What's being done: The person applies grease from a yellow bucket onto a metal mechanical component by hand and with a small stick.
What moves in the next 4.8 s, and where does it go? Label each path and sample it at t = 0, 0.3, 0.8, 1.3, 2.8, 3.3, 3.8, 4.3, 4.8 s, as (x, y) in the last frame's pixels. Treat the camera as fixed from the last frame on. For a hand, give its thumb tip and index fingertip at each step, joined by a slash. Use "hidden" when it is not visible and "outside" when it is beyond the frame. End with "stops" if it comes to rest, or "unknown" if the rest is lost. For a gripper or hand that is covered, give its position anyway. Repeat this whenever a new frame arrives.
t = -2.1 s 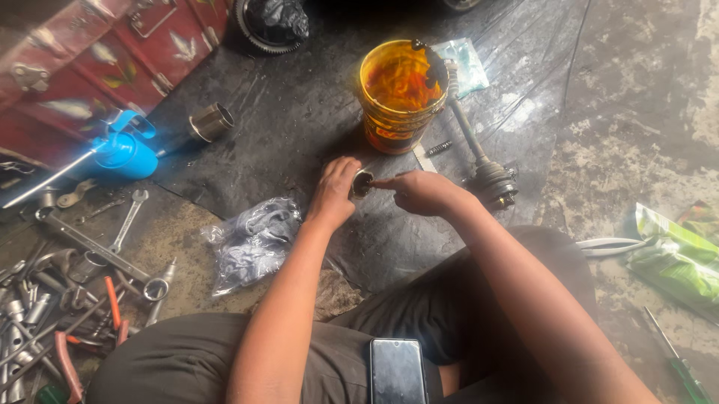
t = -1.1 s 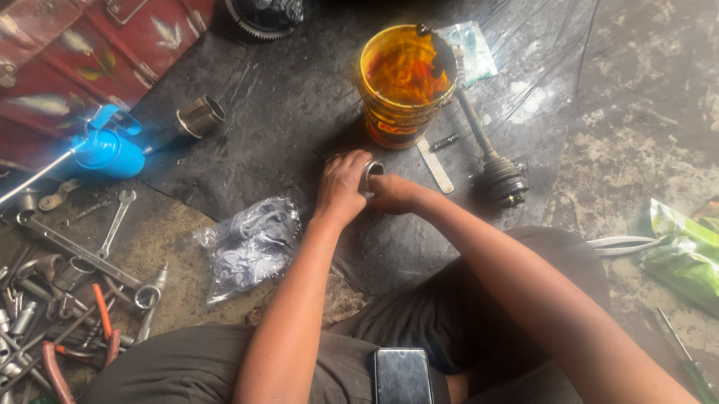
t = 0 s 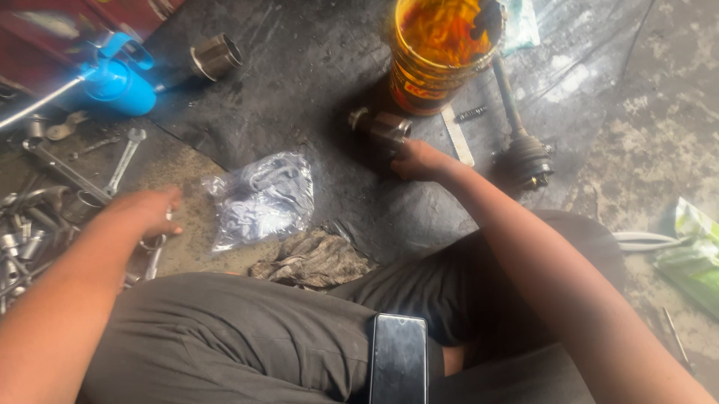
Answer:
cylindrical metal joint housing: (382, 127) (382, 125) (381, 123) (382, 126) (386, 142) (385, 134) (372, 124) (361, 131) (360, 130)
slim silver metal tool: (157, 249) (156, 241) (155, 222) hidden hidden hidden hidden hidden hidden
left hand: (178, 231)/(171, 207) (172, 213)/(163, 204) (146, 174)/(158, 178) (13, 115)/(42, 119) (384, 156)/(393, 123) (384, 161)/(393, 118) (374, 150)/(377, 109) (361, 154)/(366, 113) (361, 150)/(365, 111)
right hand: (397, 164)/(393, 157) (395, 163)/(390, 150) (395, 163)/(390, 151) (396, 164)/(389, 150) (396, 165)/(384, 160) (402, 145)/(383, 138) (401, 148)/(389, 117) (412, 115)/(427, 73) (499, 70)/(489, 56)

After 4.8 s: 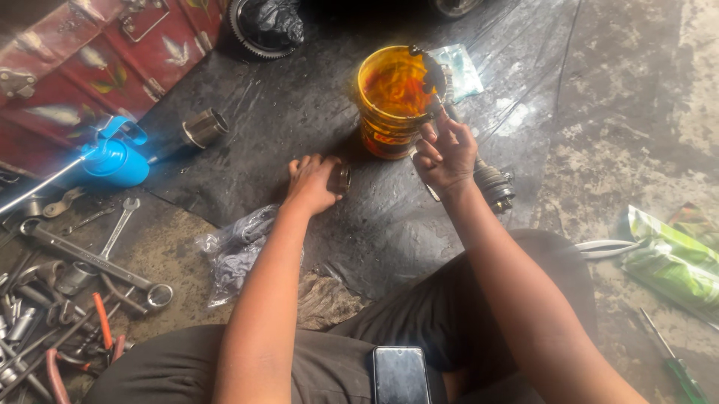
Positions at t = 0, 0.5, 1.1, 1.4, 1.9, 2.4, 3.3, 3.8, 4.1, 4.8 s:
yellow grease bucket: (399, 101) (399, 101) (399, 101) (399, 101) (399, 101) (399, 101) (413, 96) stops
right hand: (449, 118)/(439, 106) (461, 120)/(468, 92) (484, 119)/(452, 97) (478, 101)/(458, 85) (489, 75)/(448, 107) (484, 96)/(446, 86) (449, 117)/(430, 111) (483, 85)/(440, 73) (485, 113)/(444, 99) (476, 117)/(480, 65)

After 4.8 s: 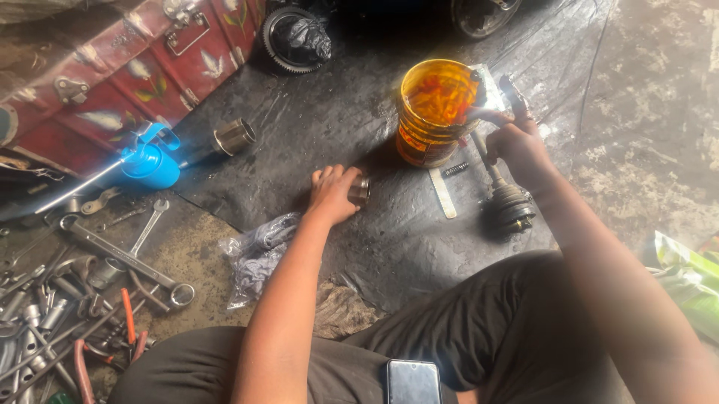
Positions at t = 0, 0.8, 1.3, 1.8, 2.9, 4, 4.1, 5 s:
cylindrical metal joint housing: (357, 190) (355, 187) (358, 186) (368, 191) (379, 197) (384, 196) (383, 196) (376, 197)
left hand: (358, 207)/(358, 174) (355, 202)/(357, 174) (360, 194)/(369, 178) (366, 200)/(379, 182) (370, 203)/(380, 182) (381, 216)/(387, 179) (383, 216)/(389, 177) (361, 205)/(377, 177)
right hand: (500, 135)/(505, 85) (425, 195)/(406, 169) (399, 202)/(375, 188) (399, 204)/(379, 196) (385, 225)/(377, 204) (381, 225)/(375, 213) (379, 225)/(377, 215) (386, 212)/(375, 212)

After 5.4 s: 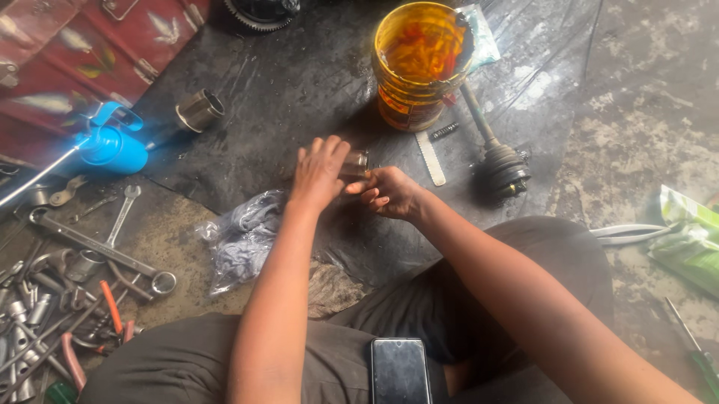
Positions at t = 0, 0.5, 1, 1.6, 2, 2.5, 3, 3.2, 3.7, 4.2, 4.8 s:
left hand: (337, 182)/(346, 148) (331, 178)/(344, 148) (349, 183)/(346, 151) (342, 189)/(340, 141) (347, 190)/(343, 140) (347, 189)/(342, 139) (346, 187)/(338, 130) stops
right hand: (367, 182)/(355, 178) (367, 183)/(355, 179) (369, 182)/(356, 180) (379, 174)/(367, 163) (384, 162)/(362, 125) (460, 106)/(467, 60) (474, 110)/(489, 70) (467, 106)/(474, 76) (449, 117)/(447, 85) (486, 107)/(471, 55) (496, 93)/(455, 51)

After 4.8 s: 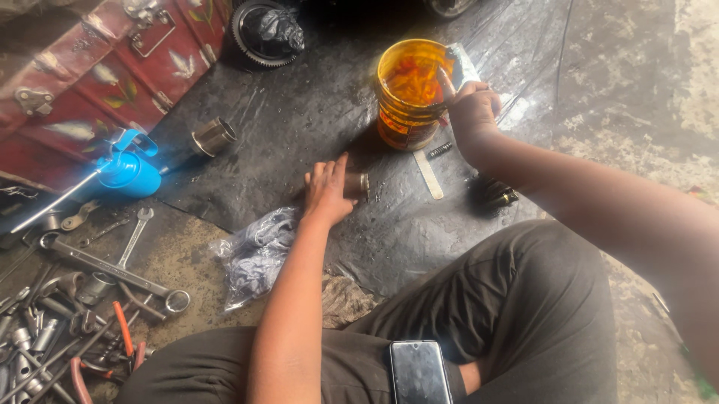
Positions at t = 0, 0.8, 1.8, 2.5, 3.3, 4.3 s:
cylindrical metal joint housing: (354, 185) (354, 184) (356, 184) (356, 185) (356, 169) (365, 168)
left hand: (353, 202)/(343, 152) (353, 201)/(344, 152) (354, 202)/(345, 154) (358, 206)/(355, 162) (356, 172)/(358, 151) (361, 172)/(365, 149)
right hand: (484, 113)/(446, 79) (460, 94)/(437, 93) (400, 151)/(413, 125) (448, 138)/(433, 115) (408, 179)/(368, 172) (396, 183)/(368, 177)

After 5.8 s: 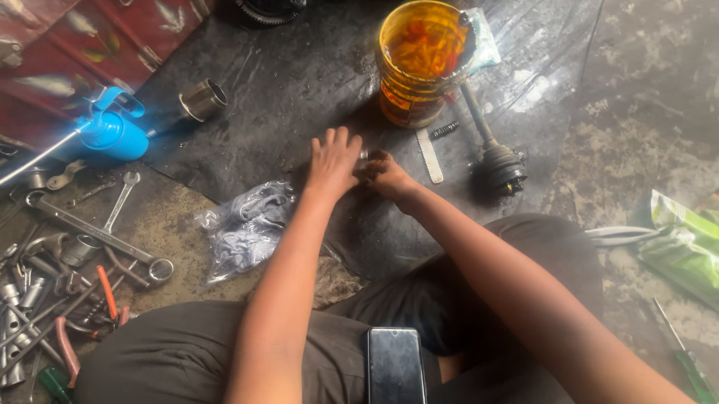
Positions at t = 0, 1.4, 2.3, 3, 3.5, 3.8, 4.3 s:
cylindrical metal joint housing: (357, 164) (359, 156) (360, 157) (353, 148) (355, 155) (356, 151) (349, 144)
left hand: (353, 176)/(356, 143) (341, 171)/(347, 134) (356, 172)/(350, 134) (360, 158)/(343, 125) (361, 168)/(356, 137) (360, 166)/(354, 135) (343, 164)/(346, 120)
right hand: (370, 181)/(357, 166) (373, 181)/(354, 165) (380, 164)/(370, 154) (383, 154)/(382, 135) (387, 157)/(373, 137) (393, 159)/(382, 146) (390, 148)/(379, 132)

